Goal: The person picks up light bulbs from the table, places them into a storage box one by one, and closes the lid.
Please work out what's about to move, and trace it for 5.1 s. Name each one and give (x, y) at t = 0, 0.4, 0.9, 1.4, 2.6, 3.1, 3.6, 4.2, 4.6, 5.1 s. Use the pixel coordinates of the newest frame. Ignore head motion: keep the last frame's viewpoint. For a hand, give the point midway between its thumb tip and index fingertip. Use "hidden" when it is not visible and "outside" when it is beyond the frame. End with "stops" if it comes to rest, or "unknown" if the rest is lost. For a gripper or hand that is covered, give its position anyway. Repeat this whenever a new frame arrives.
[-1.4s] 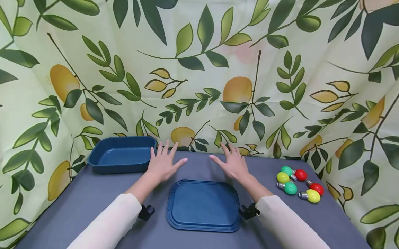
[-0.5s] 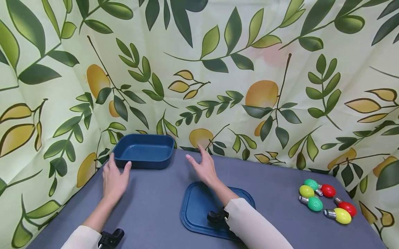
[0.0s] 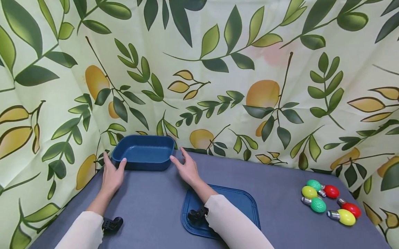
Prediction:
blue storage box: (144, 152) (145, 152) (153, 153) (171, 156) (219, 163) (224, 165) stops
left hand: (113, 156) (116, 157) (124, 157) (145, 158) (198, 162) (205, 162) stops
right hand: (178, 152) (169, 154) (177, 156) (196, 159) (248, 170) (254, 174) (254, 175) (276, 172) (301, 180) (310, 186)

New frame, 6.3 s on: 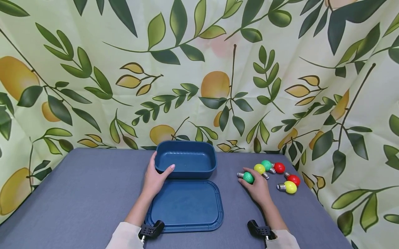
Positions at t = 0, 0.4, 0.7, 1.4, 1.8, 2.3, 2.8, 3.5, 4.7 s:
green light bulb: (247, 177) (248, 177) (248, 175) (237, 164) (229, 159) (211, 156) (206, 153) (205, 154) (195, 153)
right hand: (244, 175) (248, 176) (247, 174) (233, 159) (225, 154) (213, 150) (206, 147) (206, 149) (211, 147)

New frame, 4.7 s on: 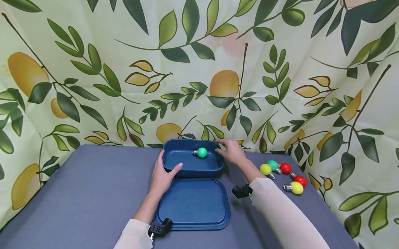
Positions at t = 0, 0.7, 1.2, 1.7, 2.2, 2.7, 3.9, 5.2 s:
yellow light bulb: (266, 169) (266, 169) (266, 169) (266, 169) (266, 169) (260, 172) (255, 177) (254, 180)
right hand: (217, 146) (243, 154) (255, 160) (266, 162) (266, 167) (260, 172) (255, 174) (252, 180)

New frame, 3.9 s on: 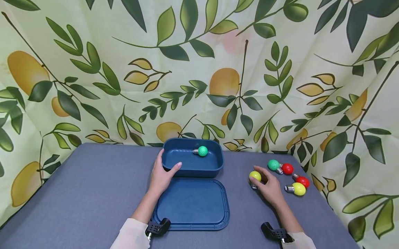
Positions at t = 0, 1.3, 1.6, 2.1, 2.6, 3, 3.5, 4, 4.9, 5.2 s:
yellow light bulb: (255, 178) (254, 180) (254, 182) (255, 181) (256, 182) (250, 183) (241, 175) (226, 160) (212, 151) (211, 151)
right hand: (255, 174) (252, 181) (250, 181) (250, 179) (251, 176) (248, 176) (242, 168) (228, 156) (215, 147) (215, 147)

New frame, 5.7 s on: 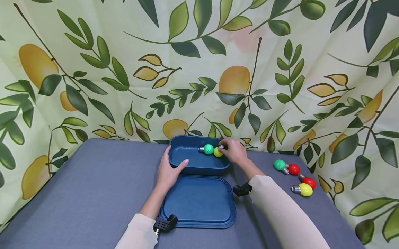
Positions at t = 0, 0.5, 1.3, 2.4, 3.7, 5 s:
yellow light bulb: (218, 151) (219, 151) (212, 166) stops
yellow light bulb: (304, 190) (304, 190) (304, 190) hidden (304, 189) (284, 188)
right hand: (221, 148) (222, 147) (240, 153) (294, 168) (301, 185) (279, 185)

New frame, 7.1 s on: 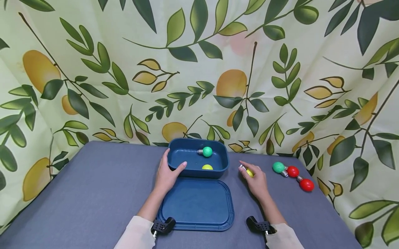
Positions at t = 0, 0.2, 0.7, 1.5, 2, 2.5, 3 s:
yellow light bulb: (248, 172) (245, 175) (243, 170) (222, 154) (205, 156) (194, 155) (195, 156)
right hand: (242, 167) (244, 168) (245, 163) (223, 149) (205, 152) (194, 150) (194, 151)

